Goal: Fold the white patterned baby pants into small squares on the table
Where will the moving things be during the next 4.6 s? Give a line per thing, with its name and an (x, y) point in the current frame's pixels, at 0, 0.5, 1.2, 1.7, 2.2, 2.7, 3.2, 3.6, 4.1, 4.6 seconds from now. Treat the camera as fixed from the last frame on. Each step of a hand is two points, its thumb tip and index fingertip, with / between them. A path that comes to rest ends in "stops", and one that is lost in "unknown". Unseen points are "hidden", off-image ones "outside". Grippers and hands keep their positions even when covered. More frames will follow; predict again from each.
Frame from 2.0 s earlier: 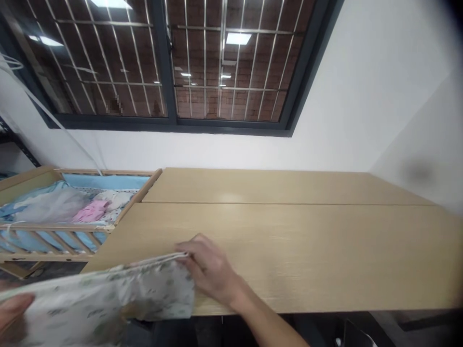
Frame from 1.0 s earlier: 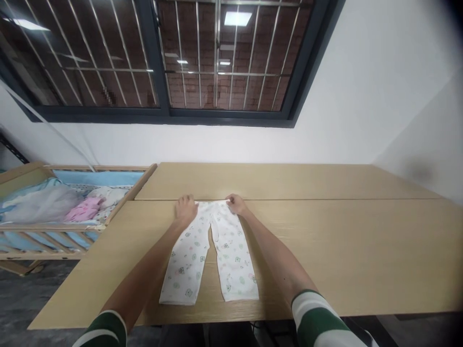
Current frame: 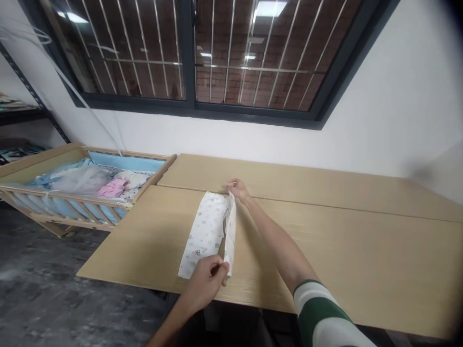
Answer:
white patterned baby pants: (211, 231) (204, 240) (204, 238) (218, 245) (223, 251) (224, 229) (222, 225) (221, 232) (221, 226) (223, 216)
left hand: (228, 262)/(223, 280) (179, 268)/(179, 270) (207, 297)/(201, 272) (210, 298)/(216, 281) (205, 292)/(217, 286) (216, 205)/(219, 202) (229, 269)/(222, 256) (224, 263)/(222, 246) (209, 241)/(212, 241) (213, 218)/(211, 209)
right hand: (226, 187)/(229, 183) (199, 193)/(199, 189) (200, 214)/(198, 202) (216, 213)/(212, 205) (238, 289)/(229, 288) (231, 209)/(232, 204) (210, 255)/(197, 241) (215, 217)/(209, 207) (233, 257)/(228, 234) (234, 215)/(233, 212)

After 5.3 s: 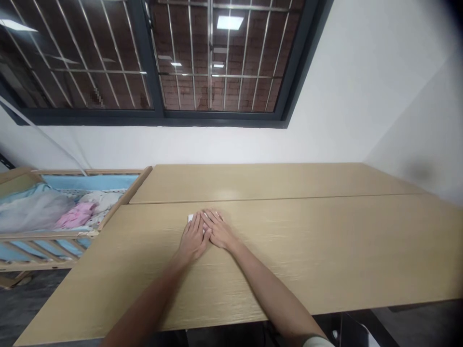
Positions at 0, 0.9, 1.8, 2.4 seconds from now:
left hand: (208, 230)/(203, 214) (196, 228)/(198, 221) (197, 234)/(197, 227) (224, 263)/(213, 246)
right hand: (205, 225)/(200, 212) (215, 226)/(211, 211) (210, 219)/(213, 214) (198, 241)/(188, 236)

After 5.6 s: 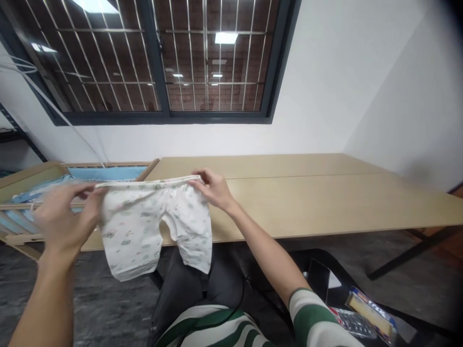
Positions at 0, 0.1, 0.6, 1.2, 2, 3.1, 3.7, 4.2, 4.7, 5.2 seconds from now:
white patterned baby pants: (161, 212) (174, 205) (199, 205) (203, 203) (201, 204) (182, 214) (185, 215) (195, 212) (199, 205) (201, 198)
left hand: (112, 184)/(106, 180) (131, 177)/(126, 175) (183, 183)/(180, 184) (194, 182)/(190, 179) (231, 234)/(231, 232) (175, 239)/(168, 231) (187, 251)/(183, 231) (200, 248)/(197, 229) (190, 244)/(201, 235) (192, 209)/(196, 204)
right hand: (190, 181)/(191, 175) (200, 172)/(201, 168) (217, 182)/(215, 181) (220, 183)/(219, 182) (219, 181)/(220, 182) (164, 194)/(165, 187) (180, 200)/(176, 194) (196, 184)/(193, 178) (204, 231)/(198, 218) (213, 205)/(210, 207)

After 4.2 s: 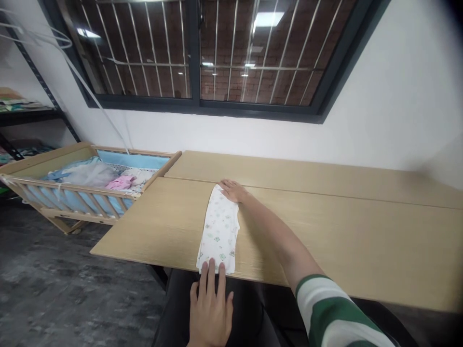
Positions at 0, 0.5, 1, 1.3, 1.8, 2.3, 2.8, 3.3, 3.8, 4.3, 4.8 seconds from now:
white patterned baby pants: (219, 229) (229, 227) (239, 227) (235, 220) (235, 212) (233, 224) (235, 212) (235, 206) (235, 205) (235, 206) (238, 207)
left hand: (225, 289)/(224, 262) (213, 279)/(228, 270) (226, 243)/(230, 235) (230, 192)/(232, 194) (244, 251)/(232, 236) (227, 246)/(230, 236) (225, 220)/(225, 223) (228, 206)/(224, 206) (237, 205)/(232, 192) (239, 214)/(231, 199) (234, 215)/(231, 198)
right hand: (222, 191)/(219, 183) (236, 272)/(227, 248) (258, 243)/(252, 243) (245, 201)/(247, 195) (226, 231)/(215, 219) (231, 206)/(226, 196) (252, 237)/(238, 218) (245, 204)/(246, 203) (236, 208)/(233, 193) (237, 211)/(236, 198) (242, 218)/(245, 193)

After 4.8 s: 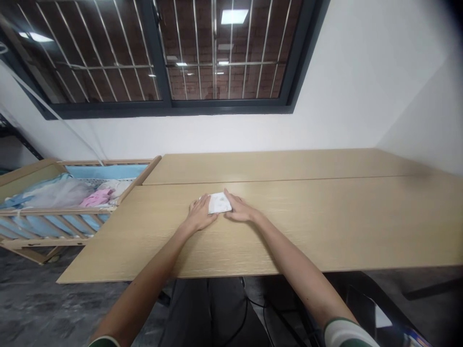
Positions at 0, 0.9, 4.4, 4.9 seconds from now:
white patterned baby pants: (219, 203) (218, 204) (75, 328) (94, 313)
left hand: (216, 213)/(211, 196) (209, 200)/(205, 193) unknown
right hand: (223, 215)/(224, 189) (222, 193)/(228, 184) outside/(96, 309) (129, 306)/(103, 298)

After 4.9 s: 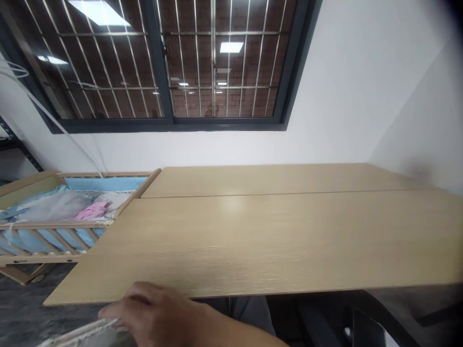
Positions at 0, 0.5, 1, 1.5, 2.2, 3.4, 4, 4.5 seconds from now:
white patterned baby pants: (87, 335) (205, 232) (213, 229) (211, 218) (206, 223) (201, 227) (191, 244) (181, 228)
right hand: (122, 328)/(96, 319) (222, 197)/(221, 195) (229, 201)/(226, 202) (228, 196)/(227, 195) (230, 197)/(229, 195) (219, 189)/(222, 185) (187, 199)/(187, 196) (159, 256)/(149, 241)

